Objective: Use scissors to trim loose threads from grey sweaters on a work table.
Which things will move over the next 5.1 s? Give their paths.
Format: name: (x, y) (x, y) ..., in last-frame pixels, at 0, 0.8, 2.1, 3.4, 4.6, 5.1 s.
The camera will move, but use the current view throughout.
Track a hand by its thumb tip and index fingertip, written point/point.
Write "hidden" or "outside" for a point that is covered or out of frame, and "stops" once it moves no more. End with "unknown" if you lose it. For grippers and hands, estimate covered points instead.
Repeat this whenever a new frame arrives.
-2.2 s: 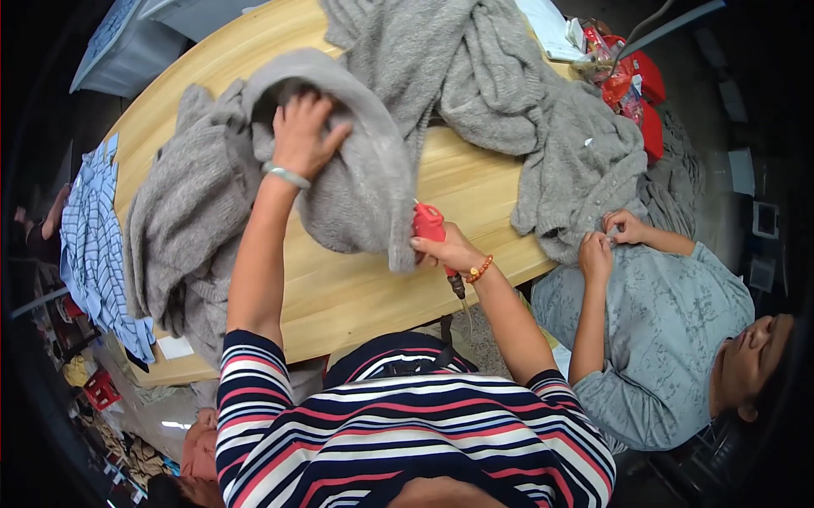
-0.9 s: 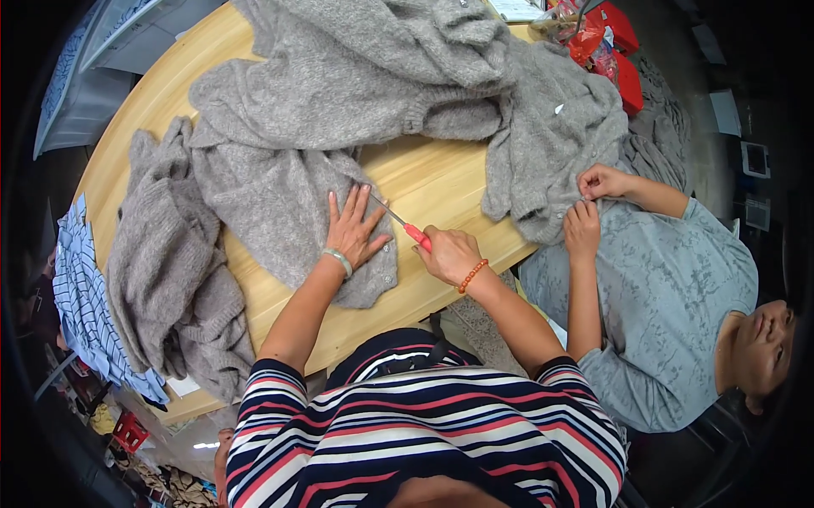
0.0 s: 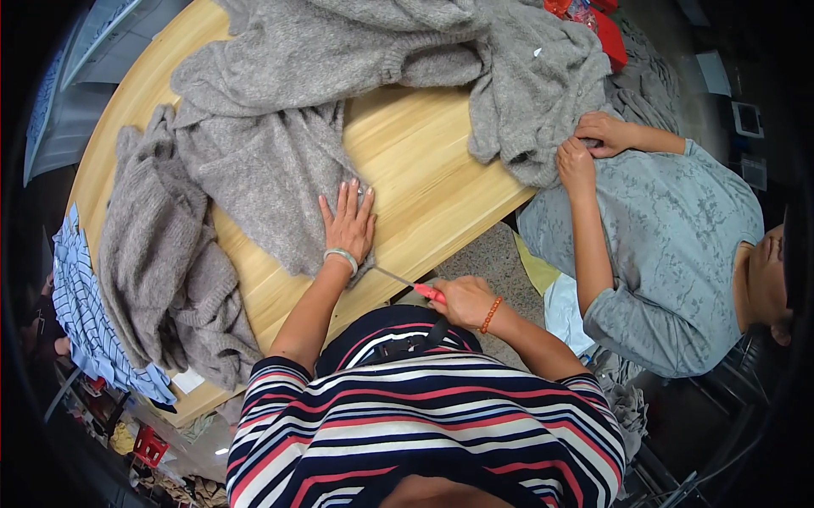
red-handled trimming tool: (420, 288) (418, 284) outside (446, 113) (337, 195) (386, 216)
grey knit sweater: (270, 178) (270, 178) (269, 194) (277, 225) (290, 248) (293, 240)
grey knit sweater: (318, 61) (318, 61) (315, 28) (306, 78) stops
left hand: (371, 218)/(369, 192) (367, 224)/(363, 199) (313, 307)/(289, 284) (275, 273)/(257, 260) (347, 280)/(328, 265) (279, 279)/(271, 263)
right hand: (433, 303)/(440, 294) (432, 300)/(441, 290) (408, 17)/(420, 15) (444, 134)/(456, 126) (345, 217)/(357, 202) (393, 234)/(393, 214)

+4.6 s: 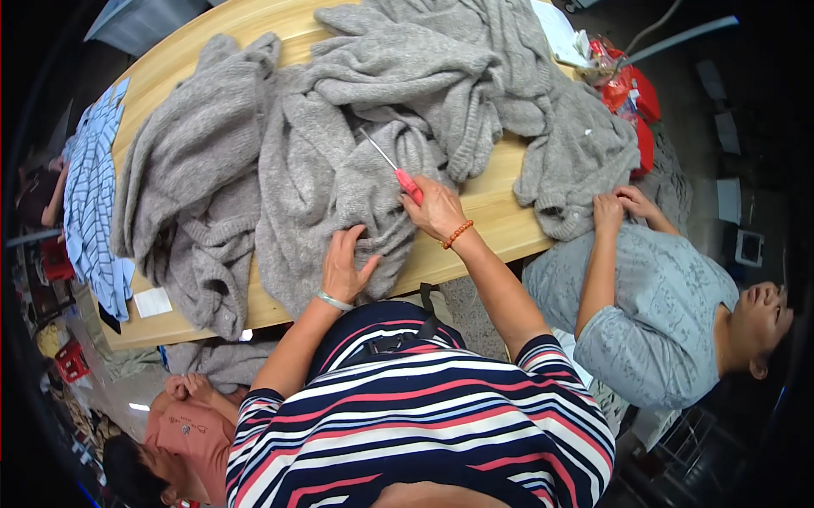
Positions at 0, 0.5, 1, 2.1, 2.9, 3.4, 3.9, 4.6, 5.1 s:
red-handled trimming tool: (402, 177) (444, 205) (407, 292) (413, 247) (401, 242) (411, 223) (408, 220) (410, 221) (412, 230)
left hand: (377, 256)/(367, 234) (322, 224)/(321, 207) (335, 225)/(340, 212) (349, 191)/(348, 186) (341, 185)/(341, 178) (356, 168)/(355, 165) (345, 168)/(346, 164) (349, 168)/(351, 162) (347, 169)/(353, 163)
right hand: (401, 197)/(415, 190) (445, 221)/(449, 205) (419, 310)/(428, 299) (422, 266)/(431, 256) (414, 262)/(424, 252) (424, 244)/(435, 238) (419, 245)/(430, 239) (424, 245)/(434, 237) (423, 255)/(433, 248)

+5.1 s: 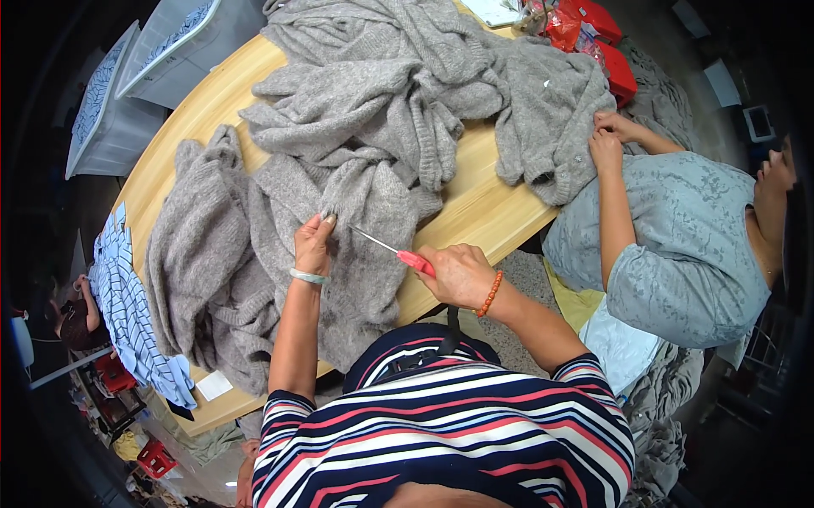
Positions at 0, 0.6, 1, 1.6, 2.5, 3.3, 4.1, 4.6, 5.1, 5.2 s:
red-handled trimming tool: (403, 255) (416, 258) (437, 238) (424, 239) (506, 255) (468, 210) (435, 204) (431, 174) (471, 178) (478, 198)
grey knit sweater: (343, 235) (339, 224) (315, 287) (196, 207) (198, 250) (198, 250) (198, 250) hidden hidden hidden
grey knit sweater: (354, 109) (354, 109) (354, 109) (354, 109) (382, 161) (327, 181) (323, 172) (331, 151) (337, 135) (347, 140)
left hand: (332, 219)/(337, 211) (350, 303)/(326, 283) (272, 361)/(249, 316) (416, 148)/(399, 80) (411, 169)/(406, 121) (245, 267)/(236, 250) (296, 201)/(287, 182) (375, 239)/(359, 219) (357, 197)/(370, 195) (367, 168)/(380, 162)
right hand: (422, 275)/(429, 264) (429, 277)/(434, 266) (443, 257)/(450, 244) (437, 262)/(440, 249) (507, 267)/(512, 263) (468, 226)/(476, 220) (437, 219)/(436, 203) (435, 189)/(433, 169) (471, 200)/(469, 178) (478, 216)/(477, 195)

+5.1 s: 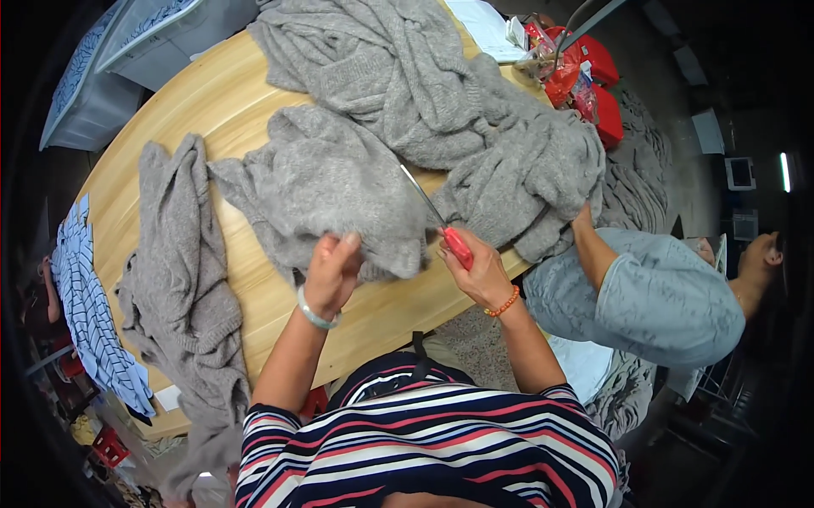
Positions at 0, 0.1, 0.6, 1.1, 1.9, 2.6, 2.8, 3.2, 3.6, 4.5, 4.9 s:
red-handled trimming tool: (449, 234) (454, 253) (450, 271) (423, 254) (399, 278) (392, 278) (395, 281) (438, 263) (432, 284) (447, 258) (408, 303)
grey knit sweater: (331, 190) (332, 188) (328, 193) (328, 193) (336, 193) (334, 194) (329, 209) (318, 208) (321, 207) (278, 217) (279, 217)
left hand: (338, 248)/(351, 246) (347, 214)/(360, 208) (382, 238)/(375, 243) (313, 227)/(322, 218) (308, 223)/(320, 216) (310, 226)/(321, 219) (298, 218)/(321, 209) (340, 215)/(342, 208) (356, 200)/(354, 197) (344, 242)/(344, 219) (312, 272)/(329, 260)
right hand: (447, 255)/(447, 233) (452, 271)/(452, 250) (447, 295)/(450, 266) (426, 273)/(424, 250) (410, 299)/(413, 282) (403, 300)/(406, 283) (409, 298)/(412, 283) (440, 283)/(444, 267) (441, 302)/(448, 290) (448, 275)/(455, 264) (420, 320)/(425, 307)

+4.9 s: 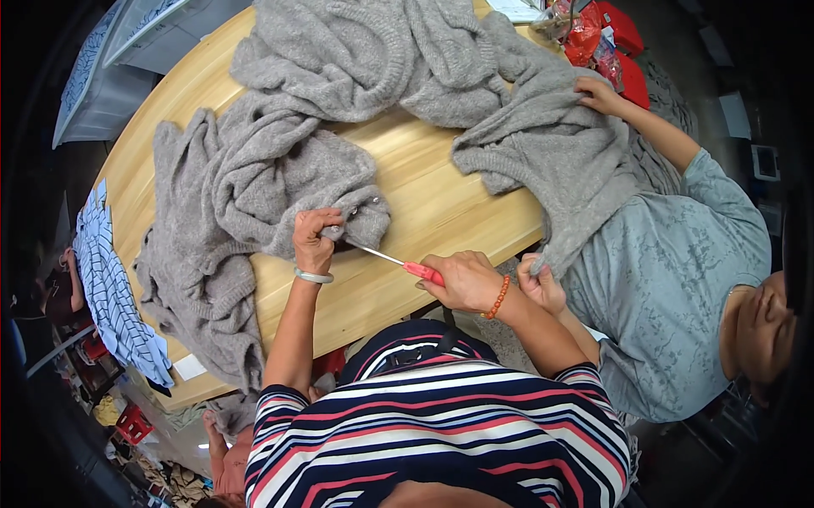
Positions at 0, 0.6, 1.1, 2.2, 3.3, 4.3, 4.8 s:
red-handled trimming tool: (412, 268) (394, 244) (393, 246) (377, 268) (403, 231) (380, 215) (506, 93)
grey knit sweater: (290, 178) (282, 169) (287, 176) (280, 167) (273, 177) (187, 232) (187, 232)
left hand: (324, 232)/(340, 222) (280, 237)/(260, 235) (320, 207)/(321, 209) (261, 209)/(268, 198) (253, 205)/(255, 194) (181, 324)/(158, 330) (331, 157)/(300, 126)
right hand: (422, 286)/(428, 271) (404, 261)/(411, 246) (400, 264)/(410, 251) (388, 288)/(396, 272) (403, 253)/(408, 241) (372, 234)/(394, 226) (489, 112)/(497, 106)

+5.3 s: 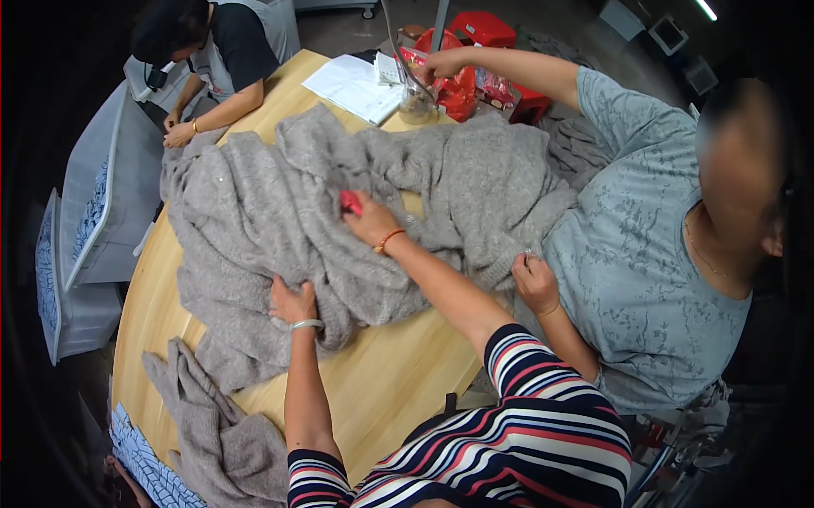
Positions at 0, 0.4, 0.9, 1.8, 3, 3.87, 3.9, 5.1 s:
red-handled trimming tool: (348, 201) (315, 270) (374, 264) (394, 352) (359, 318) (334, 302) (336, 303) (303, 262)
grey knit sweater: (261, 248) (243, 278) (236, 257) (250, 284) (240, 268) (239, 257) stops
grey knit sweater: (356, 210) (333, 272) (364, 255) (355, 253) stops
left hand: (307, 284)/(273, 272) (285, 346)/(269, 337) (286, 326)/(260, 307) (314, 302)/(314, 295) (286, 271)/(286, 264) (269, 251)/(269, 252) (269, 253)/(268, 253) (258, 236)/(256, 230)
right hand: (344, 215)/(356, 192) (313, 288)/(323, 258) (368, 280)/(378, 251) (399, 369)/(413, 359) (366, 335)/(373, 320) (344, 320)/(353, 306) (344, 320)/(353, 307) (315, 277)/(328, 268)

